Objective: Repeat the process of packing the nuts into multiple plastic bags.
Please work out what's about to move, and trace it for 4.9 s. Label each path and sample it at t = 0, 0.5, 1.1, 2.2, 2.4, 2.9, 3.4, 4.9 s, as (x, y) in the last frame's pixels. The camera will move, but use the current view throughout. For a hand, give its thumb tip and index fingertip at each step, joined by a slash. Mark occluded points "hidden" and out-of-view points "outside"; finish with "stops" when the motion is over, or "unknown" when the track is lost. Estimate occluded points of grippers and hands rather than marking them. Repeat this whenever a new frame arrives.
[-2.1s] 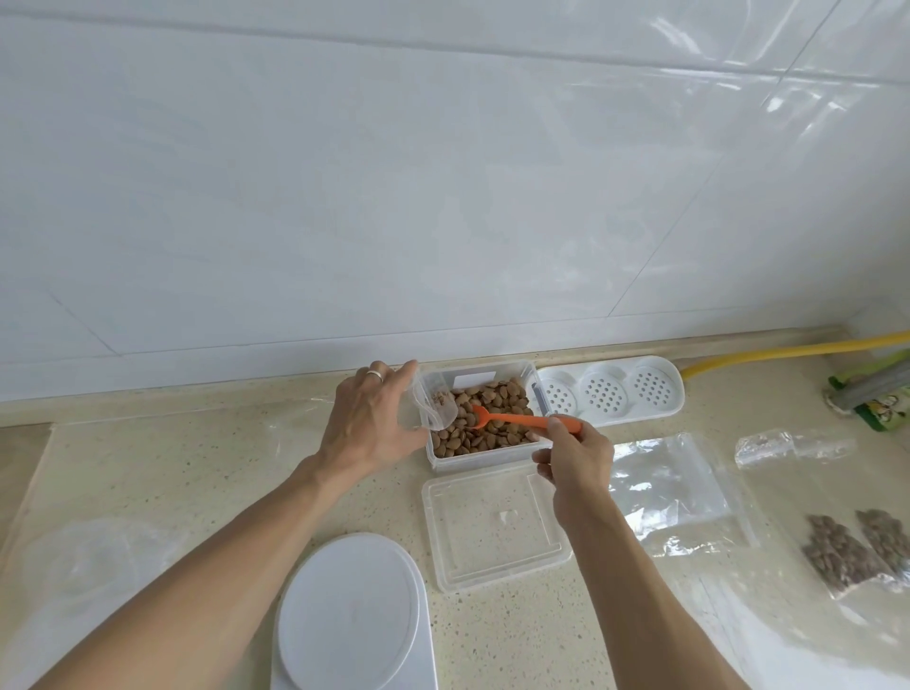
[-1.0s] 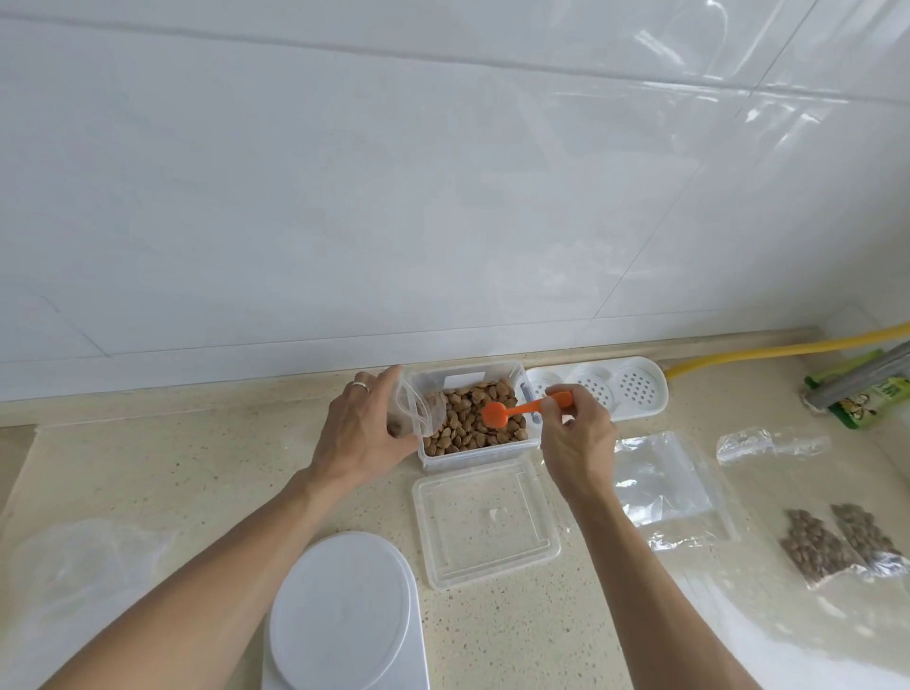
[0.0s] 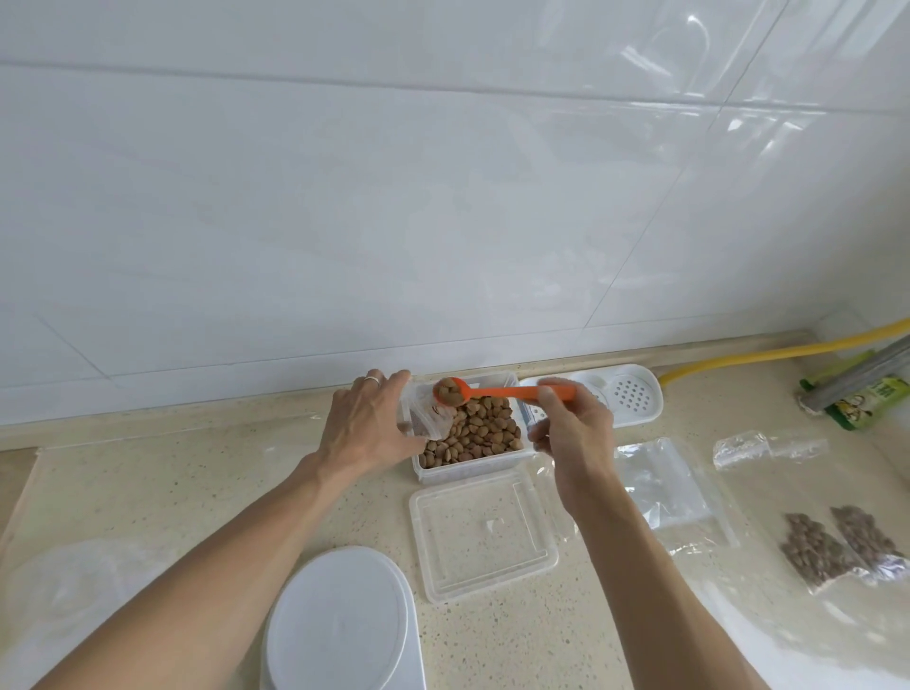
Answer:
orange plastic spoon: (505, 391) (551, 401) (591, 655) outside stops
clear zip bag for nuts: (415, 418) (440, 431) (508, 609) (482, 622) (443, 642) (355, 624) (366, 626) (393, 592)
left hand: (426, 434)/(408, 371) (459, 455)/(432, 376) (522, 663)/(505, 539) outside/(482, 537) (461, 629)/(444, 574) (347, 574)/(343, 585) (323, 586)/(318, 543) (426, 546)/(425, 506)
right hand: (540, 390)/(531, 387) (603, 409)/(599, 402) outside (533, 593)/(525, 603) (508, 569)/(499, 590) (450, 581)/(448, 585) (446, 557)/(472, 516) (517, 595)/(533, 566)

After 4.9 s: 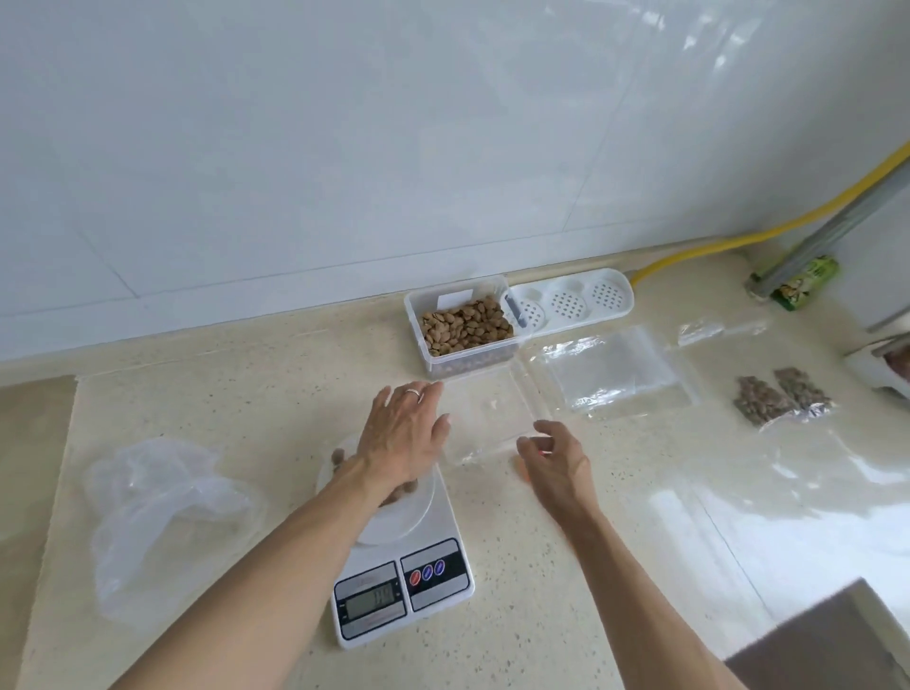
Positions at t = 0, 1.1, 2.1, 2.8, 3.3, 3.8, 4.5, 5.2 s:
clear zip bag for nuts: (419, 455) (460, 371) (486, 391) (674, 376) (777, 359) stops
left hand: (445, 411)/(439, 385) (452, 307)/(452, 333) (514, 295)/(513, 317) (687, 306)/(683, 320) (758, 312)/(754, 320) (756, 321)/(746, 327) (654, 336)/(640, 310) (617, 326)/(622, 319)
right hand: (523, 437)/(534, 421) (513, 349)/(516, 366) (547, 325)/(554, 348) (722, 346)/(705, 370) (814, 378)/(833, 386) (810, 374)/(818, 383) (695, 344)/(698, 339) (680, 346)/(672, 346)

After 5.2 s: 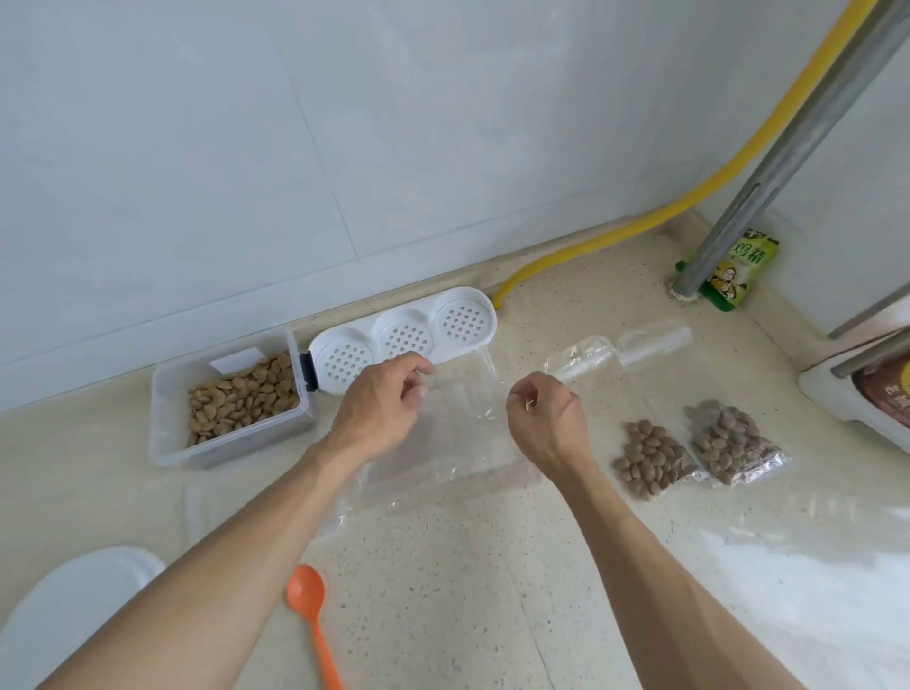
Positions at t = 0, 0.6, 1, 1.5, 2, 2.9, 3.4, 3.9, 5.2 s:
orange plastic spoon: (320, 640) (320, 640) (320, 640) (320, 640) (320, 640) (320, 640) (325, 646) (240, 597) (125, 469)
clear zip bag for nuts: (434, 434) (154, 564) (36, 647) outside outside outside outside outside outside
left hand: (420, 384)/(432, 371) (134, 554)/(163, 504) (23, 600)/(22, 574) outside outside outside outside/(124, 647) (99, 634)/(82, 559) outside/(1, 544)
right hand: (518, 398)/(512, 397) (255, 504)/(262, 524) (165, 586)/(171, 609) (126, 628)/(171, 579) outside outside (308, 683)/(371, 649) (234, 621)/(239, 624) (103, 532)/(89, 549)

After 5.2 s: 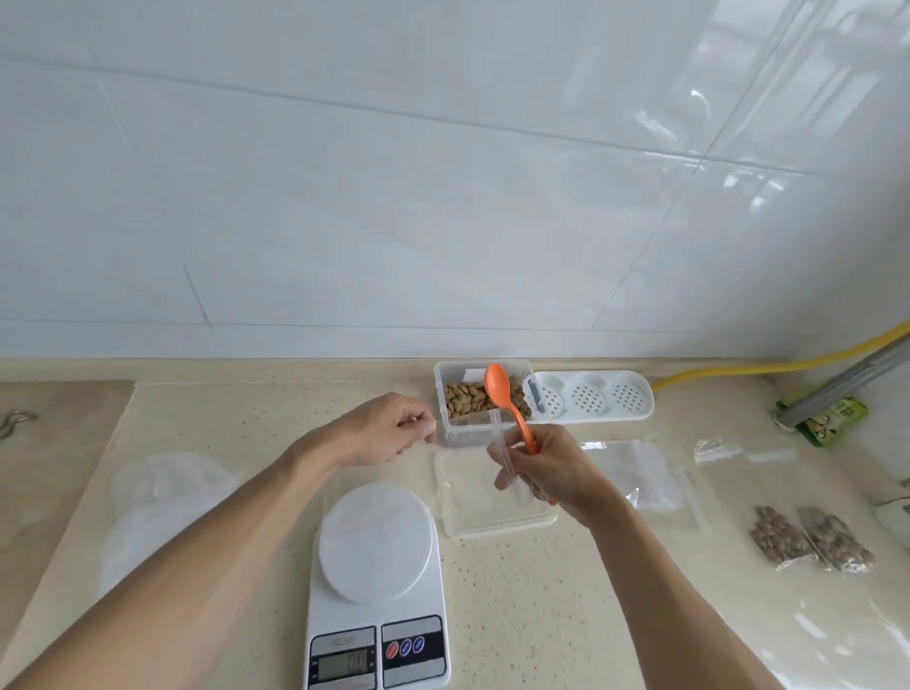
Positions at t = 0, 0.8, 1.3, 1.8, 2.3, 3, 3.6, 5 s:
orange plastic spoon: (519, 420) (503, 383) (525, 387) (503, 394) (531, 399) (513, 351) (509, 406) (524, 353)
clear zip bag for nuts: (434, 448) (450, 403) (427, 398) (431, 395) (383, 397) (441, 376) (428, 395) (441, 381)
left hand: (429, 423)/(424, 445) (473, 446)/(465, 364) (449, 424)/(437, 364) (452, 425)/(439, 359) (450, 411)/(435, 352) (472, 396)/(445, 340) (458, 426)/(435, 358) (464, 403)/(439, 348)
right hand: (502, 455)/(495, 464) (482, 390)/(479, 407) (543, 392)/(548, 371) (522, 393)/(512, 394) (554, 404)/(553, 398) (539, 350)/(535, 347) (532, 402)/(524, 400) (553, 353)/(545, 351)

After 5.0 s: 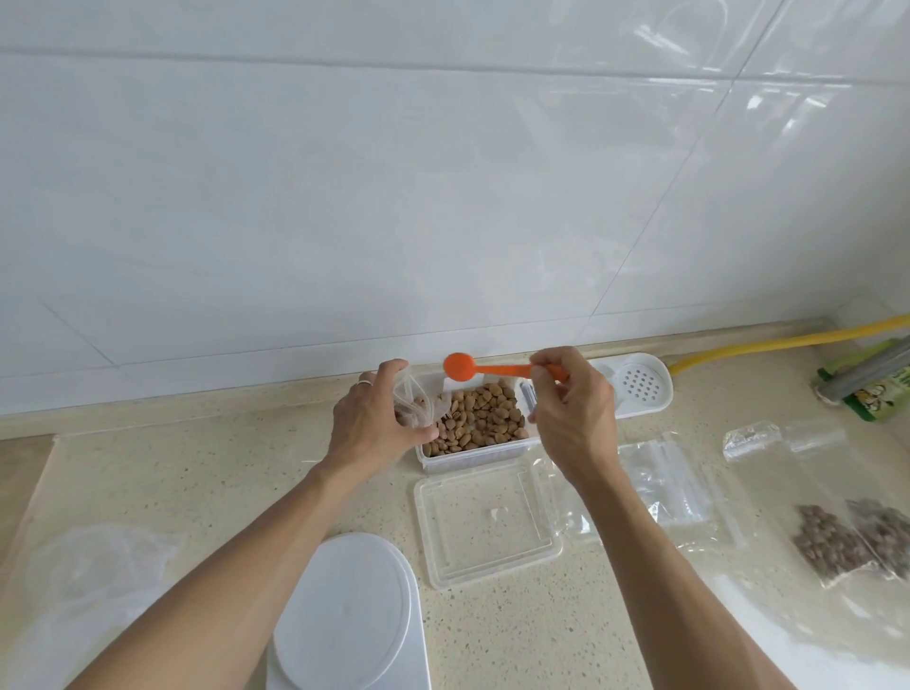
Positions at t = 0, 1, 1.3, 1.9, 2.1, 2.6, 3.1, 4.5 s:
orange plastic spoon: (505, 370) (502, 391) (478, 385) (495, 435) (508, 427) (469, 399) (515, 373) (597, 651)
clear zip bag for nuts: (407, 408) (406, 411) (412, 408) (398, 427) (394, 422) (411, 409) (399, 405) (519, 593)
left hand: (440, 429)/(405, 362) (444, 436)/(405, 363) (443, 431)/(410, 365) (433, 455)/(402, 381) (428, 448)/(397, 376) (446, 429)/(411, 364) (441, 428)/(400, 368) (581, 642)/(525, 516)
right hand: (542, 367)/(531, 366) (540, 390)/(528, 386) (513, 382)/(499, 385) (523, 428)/(510, 428) (542, 427)/(531, 421) (501, 391)/(483, 396) (555, 374)/(539, 370) outside/(625, 685)

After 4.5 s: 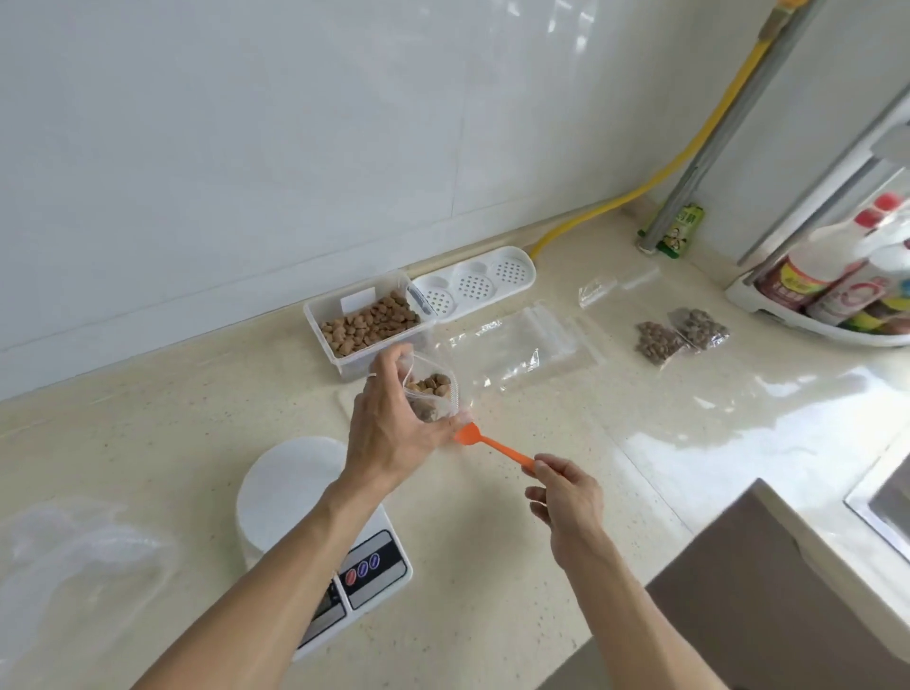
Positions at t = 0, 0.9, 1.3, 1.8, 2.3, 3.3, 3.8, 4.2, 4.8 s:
orange plastic spoon: (508, 451) (499, 482) stops
clear zip bag for nuts: (421, 394) (431, 398) (388, 410) (326, 479) (310, 488) (310, 488) (339, 469) (349, 442) (344, 417)
left hand: (476, 416)/(416, 349) (473, 437)/(403, 336) (357, 413)/(360, 428) (300, 452)/(305, 452) (254, 512)/(231, 475) (305, 499)/(276, 447) (376, 412)/(367, 391) (350, 358)/(333, 388) (316, 345)/(314, 373)
right hand: (536, 470)/(531, 463) (471, 364)/(462, 383) (427, 328)/(424, 350) (402, 435)/(397, 443) (330, 441)/(344, 398) (366, 436)/(378, 394) (416, 465)/(430, 451) (405, 392)/(408, 402) (383, 344)/(386, 370)

